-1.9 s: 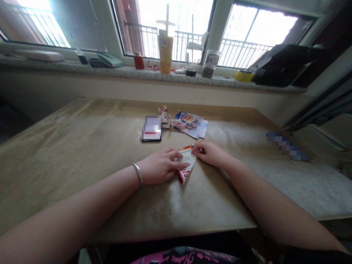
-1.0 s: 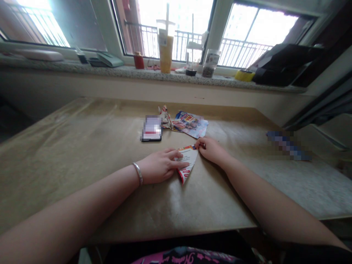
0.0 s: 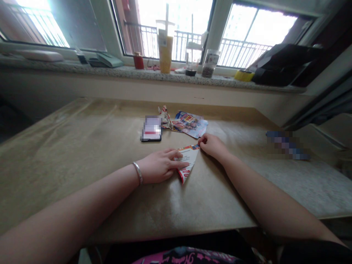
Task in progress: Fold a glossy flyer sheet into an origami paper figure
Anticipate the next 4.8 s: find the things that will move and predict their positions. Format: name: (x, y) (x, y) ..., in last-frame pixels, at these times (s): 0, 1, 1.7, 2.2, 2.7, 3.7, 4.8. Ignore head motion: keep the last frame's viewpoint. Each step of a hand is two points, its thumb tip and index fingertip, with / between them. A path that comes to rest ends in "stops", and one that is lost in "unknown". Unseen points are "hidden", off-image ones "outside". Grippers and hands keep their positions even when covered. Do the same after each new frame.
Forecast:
folded triangular flyer sheet: (186, 161) (186, 161) (186, 161) (185, 161) (185, 161) (185, 161) (181, 148)
left hand: (177, 170)/(189, 165) (176, 170)/(189, 165) (175, 171)/(190, 165) (174, 171)/(189, 165) (175, 171)/(189, 166) (175, 170)/(190, 165) (177, 161)/(180, 160)
right hand: (201, 144)/(200, 144) (196, 148)/(198, 146) (192, 163)/(195, 157) (191, 167)/(196, 159) (191, 170)/(196, 161) (187, 178)/(193, 168) (187, 157)/(185, 147)

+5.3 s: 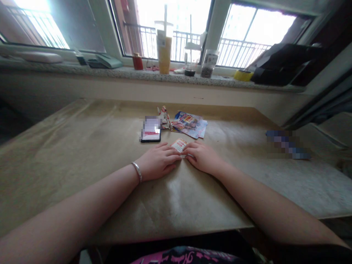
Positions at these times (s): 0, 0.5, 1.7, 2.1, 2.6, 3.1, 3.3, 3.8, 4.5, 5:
left hand: (176, 166)/(183, 160) (167, 160)/(172, 162) (169, 158)/(175, 158) (165, 158)/(173, 159) (160, 159)/(167, 161) (154, 156)/(160, 160) (161, 157)/(168, 157) (169, 160)/(176, 159) (162, 157)/(169, 161) (160, 157)/(165, 161)
right hand: (187, 156)/(181, 155) (188, 157)/(183, 157) (192, 155)/(183, 155) (192, 155)/(183, 155) (192, 155)/(183, 155) (193, 155)/(183, 155) (191, 156)/(181, 156) (186, 159)/(178, 158) (201, 154)/(196, 159) (209, 152)/(203, 157)

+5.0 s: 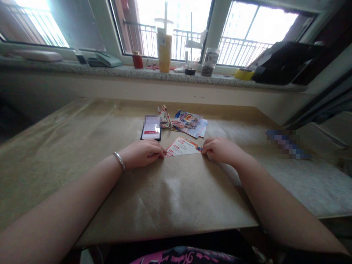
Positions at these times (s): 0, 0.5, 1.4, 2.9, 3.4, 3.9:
folded triangular flyer sheet: (181, 147) (175, 144) (175, 145) (176, 152) (174, 155) (177, 155)
left hand: (159, 155)/(164, 160) (162, 154)/(171, 152) (161, 151)/(164, 147) (168, 159)/(174, 146) (165, 157)/(175, 153) (166, 158)/(175, 154)
right hand: (209, 151)/(202, 156) (194, 154)/(188, 154) (202, 150)/(201, 153) (189, 149)/(189, 147) (186, 156)/(182, 148) (187, 149)/(185, 147)

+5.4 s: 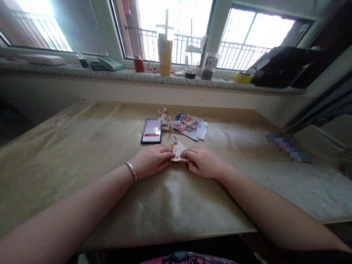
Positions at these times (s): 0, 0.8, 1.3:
left hand: (171, 163)/(176, 157) (169, 155)/(169, 154) (169, 155)/(171, 152)
right hand: (190, 163)/(181, 159) (184, 160)/(181, 161) (183, 158)/(187, 160)

